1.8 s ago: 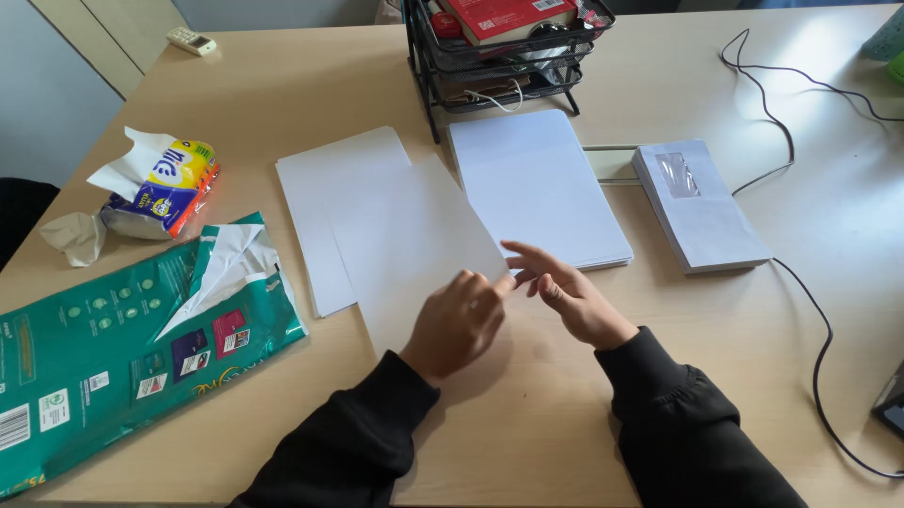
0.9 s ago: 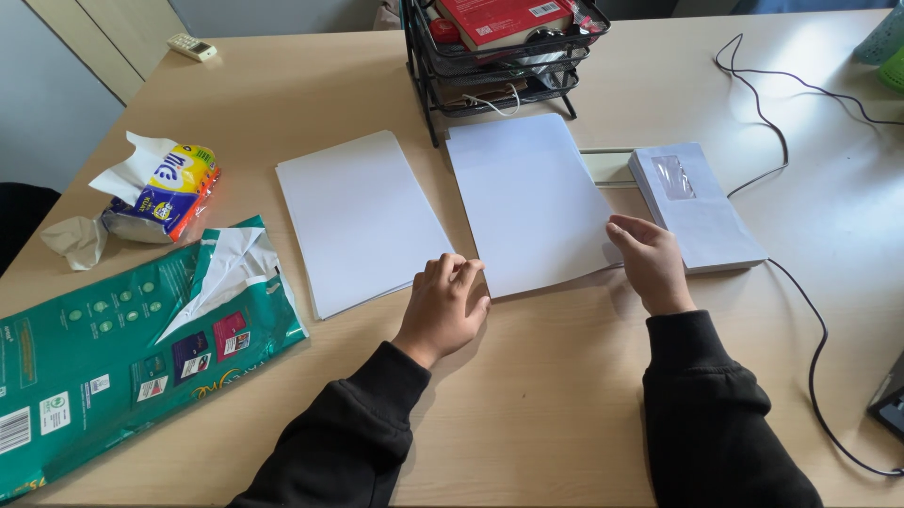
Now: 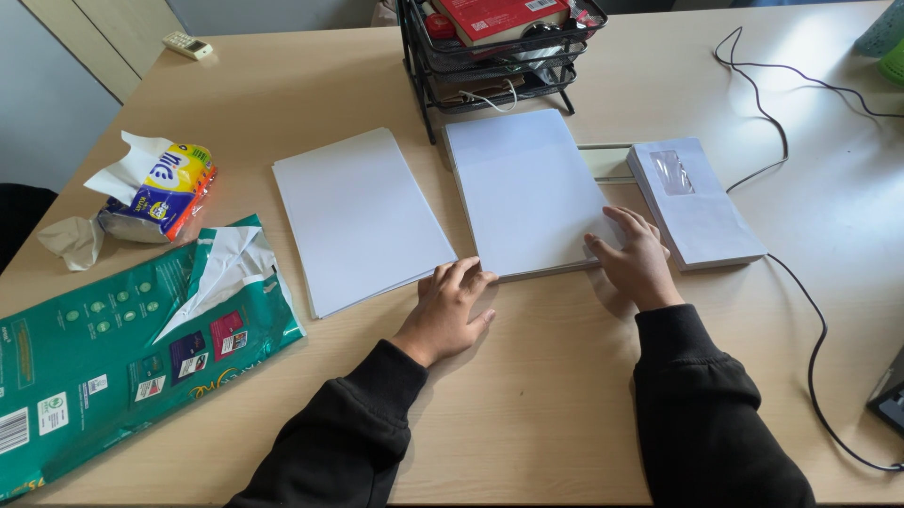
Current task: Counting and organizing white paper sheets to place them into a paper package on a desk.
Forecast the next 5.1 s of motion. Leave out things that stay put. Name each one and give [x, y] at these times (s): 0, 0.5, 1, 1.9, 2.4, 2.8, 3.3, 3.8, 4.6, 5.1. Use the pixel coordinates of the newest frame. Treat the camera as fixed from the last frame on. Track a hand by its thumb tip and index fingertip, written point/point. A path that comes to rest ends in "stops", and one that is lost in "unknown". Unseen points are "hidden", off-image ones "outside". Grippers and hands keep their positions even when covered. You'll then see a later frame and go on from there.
white paper sheet: [359, 217] [359, 217] [359, 217] [355, 214] [405, 243] [455, 223] [513, 208] [538, 195] [523, 187] [521, 186]
left hand: [493, 316]/[494, 280] [493, 318]/[497, 278] [445, 265]/[451, 236] [425, 243]/[427, 225] [493, 301]/[501, 276] [490, 297]/[504, 274] [481, 295]/[479, 269] [486, 311]/[487, 279] [488, 309]/[505, 284] [486, 310]/[503, 284]
right hand: [589, 240]/[607, 210] [580, 241]/[604, 210] [580, 240]/[604, 209] [579, 241]/[601, 208] [527, 282]/[501, 244] [540, 253]/[530, 239] [605, 225]/[608, 210] [612, 232]/[629, 207] [583, 248]/[607, 212] [588, 251]/[608, 215]

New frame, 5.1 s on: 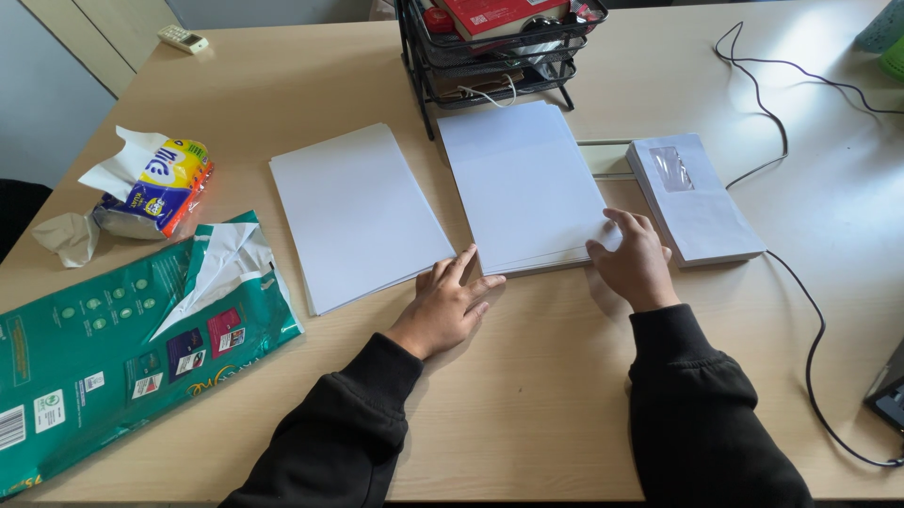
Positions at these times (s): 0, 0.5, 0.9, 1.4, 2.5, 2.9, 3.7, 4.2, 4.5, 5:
white paper sheet: [357, 214] [357, 214] [357, 214] [357, 214] [358, 213] [356, 213] [470, 224] [528, 212] [538, 201] [534, 197]
left hand: [486, 307]/[502, 281] [486, 307]/[496, 282] [485, 308]/[495, 281] [439, 262]/[445, 231] [443, 256]/[444, 239] [432, 246]/[432, 218] [483, 306]/[501, 269] [475, 293]/[473, 265] [485, 308]/[483, 273] [485, 312]/[488, 279]
right hand: [588, 247]/[608, 211] [583, 268]/[607, 211] [584, 268]/[609, 212] [586, 251]/[608, 199] [576, 253]/[590, 210] [557, 254]/[564, 212] [560, 244]/[552, 229] [610, 228]/[618, 207] [611, 236]/[628, 208] [602, 234]/[625, 211]

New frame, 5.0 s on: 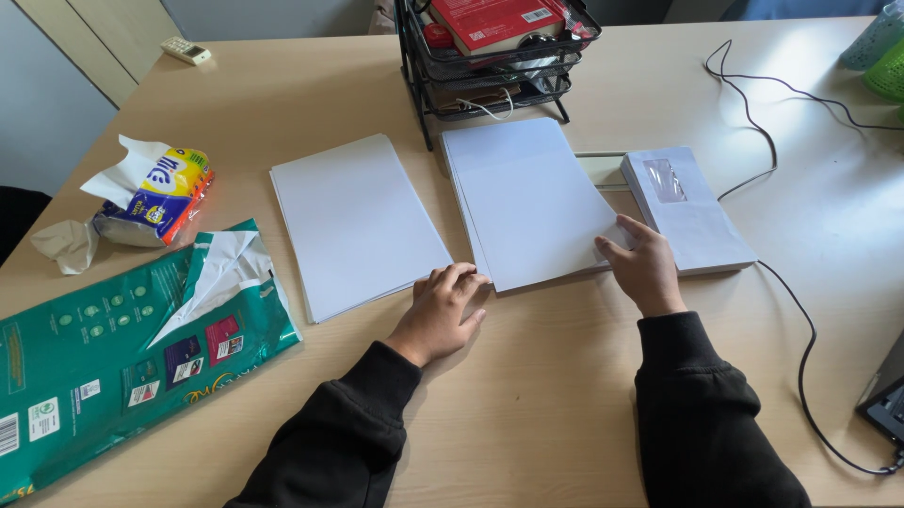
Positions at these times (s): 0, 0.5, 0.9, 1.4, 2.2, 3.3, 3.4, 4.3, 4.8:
left hand: [483, 316]/[487, 283] [490, 317]/[505, 298] [490, 320]/[497, 287] [480, 308]/[482, 288] [445, 264]/[452, 247] [451, 288]/[459, 266] [451, 288]/[461, 272] stops
right hand: [598, 240]/[620, 218] [579, 251]/[608, 220] [582, 252]/[605, 222] [581, 252]/[607, 214] [578, 254]/[602, 218] [575, 254]/[597, 218] stops

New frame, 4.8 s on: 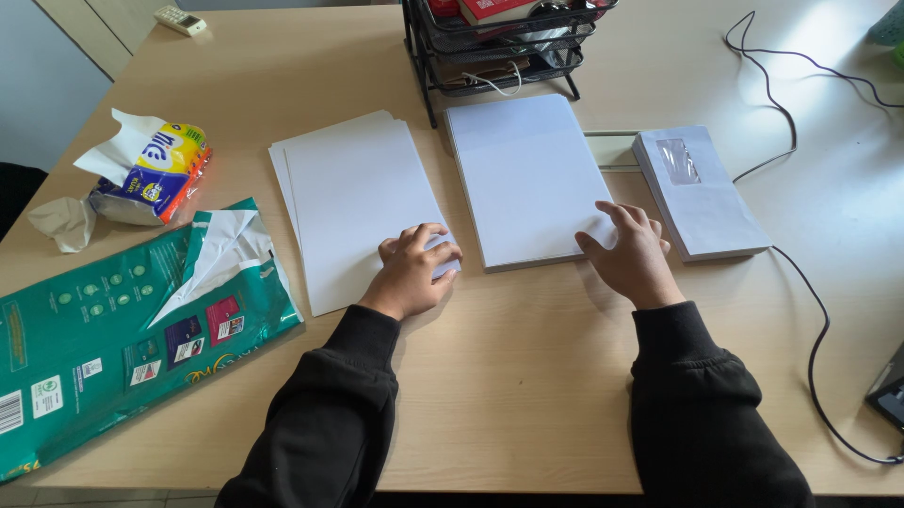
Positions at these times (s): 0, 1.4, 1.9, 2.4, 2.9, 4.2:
white paper sheet: [367, 213] [364, 211] [365, 211] [364, 210] [366, 213] [536, 182]
left hand: [453, 274]/[456, 262] [437, 265]/[448, 239] [441, 267]/[447, 242] [434, 255]/[437, 234] [437, 254]/[437, 235] [460, 284]/[460, 267]
right hand: [578, 243]/[599, 206] [455, 261]/[451, 250] [454, 262]/[452, 252] [452, 263]/[453, 255] [458, 250]/[453, 225] [615, 215]/[620, 201]

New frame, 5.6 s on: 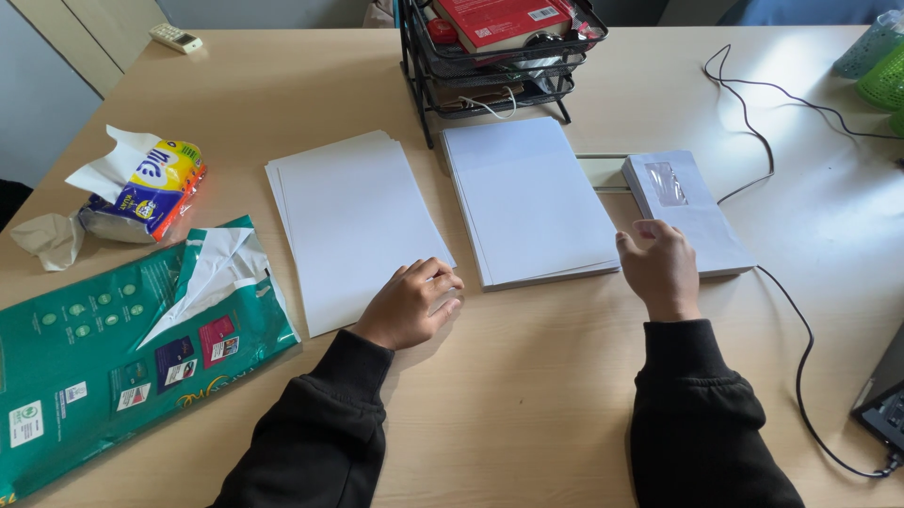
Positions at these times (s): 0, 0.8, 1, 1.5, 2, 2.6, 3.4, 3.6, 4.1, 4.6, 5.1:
left hand: [458, 305]/[457, 290] [481, 340]/[486, 302] [481, 340]/[486, 303] [448, 293]/[453, 268] [446, 289]/[457, 272] [446, 287]/[455, 270] [451, 289]/[460, 274] [451, 289]/[458, 277] [448, 288]/[454, 271] [451, 289]/[460, 264] [450, 287]/[453, 271]
right hand: [621, 236]/[640, 226] [586, 249]/[610, 224] [585, 249]/[611, 221] [581, 249]/[608, 218] [580, 248]/[608, 218] [582, 248]/[608, 218] [570, 250]/[592, 218] stops

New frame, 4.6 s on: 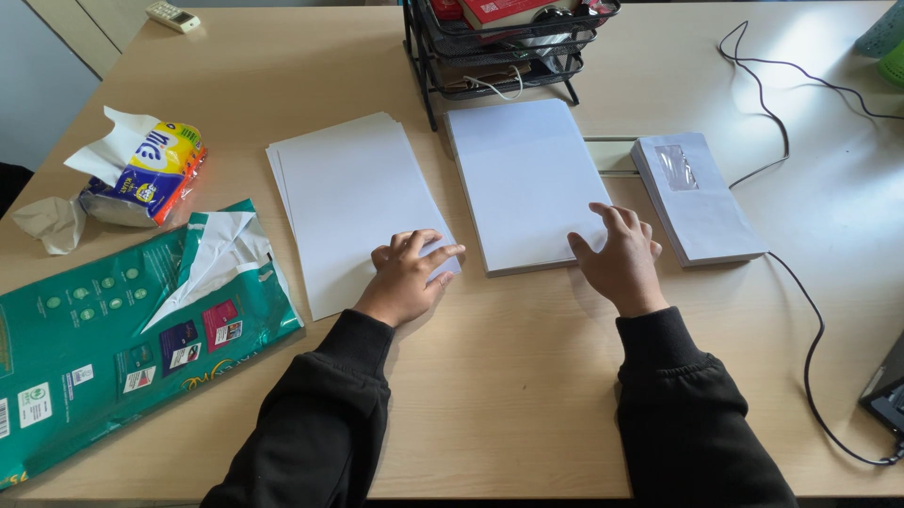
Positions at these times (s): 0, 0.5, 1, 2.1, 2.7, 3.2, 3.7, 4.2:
white paper sheet: [362, 213] [362, 213] [361, 213] [356, 215] [416, 248] [467, 220] [538, 187] [533, 184]
left hand: [451, 278]/[461, 253] [451, 276]/[454, 259] [445, 272]/[454, 258] [428, 245]/[432, 224] [492, 301]/[504, 280] [492, 314]/[500, 272] [475, 294]/[476, 270] [476, 309]/[480, 279]
right hand: [573, 240]/[594, 206] [572, 241]/[593, 206] [571, 240]/[592, 207] [551, 242]/[562, 207] [513, 264]/[484, 258] [539, 247]/[537, 217] [605, 228]/[615, 202] [591, 240]/[609, 204]

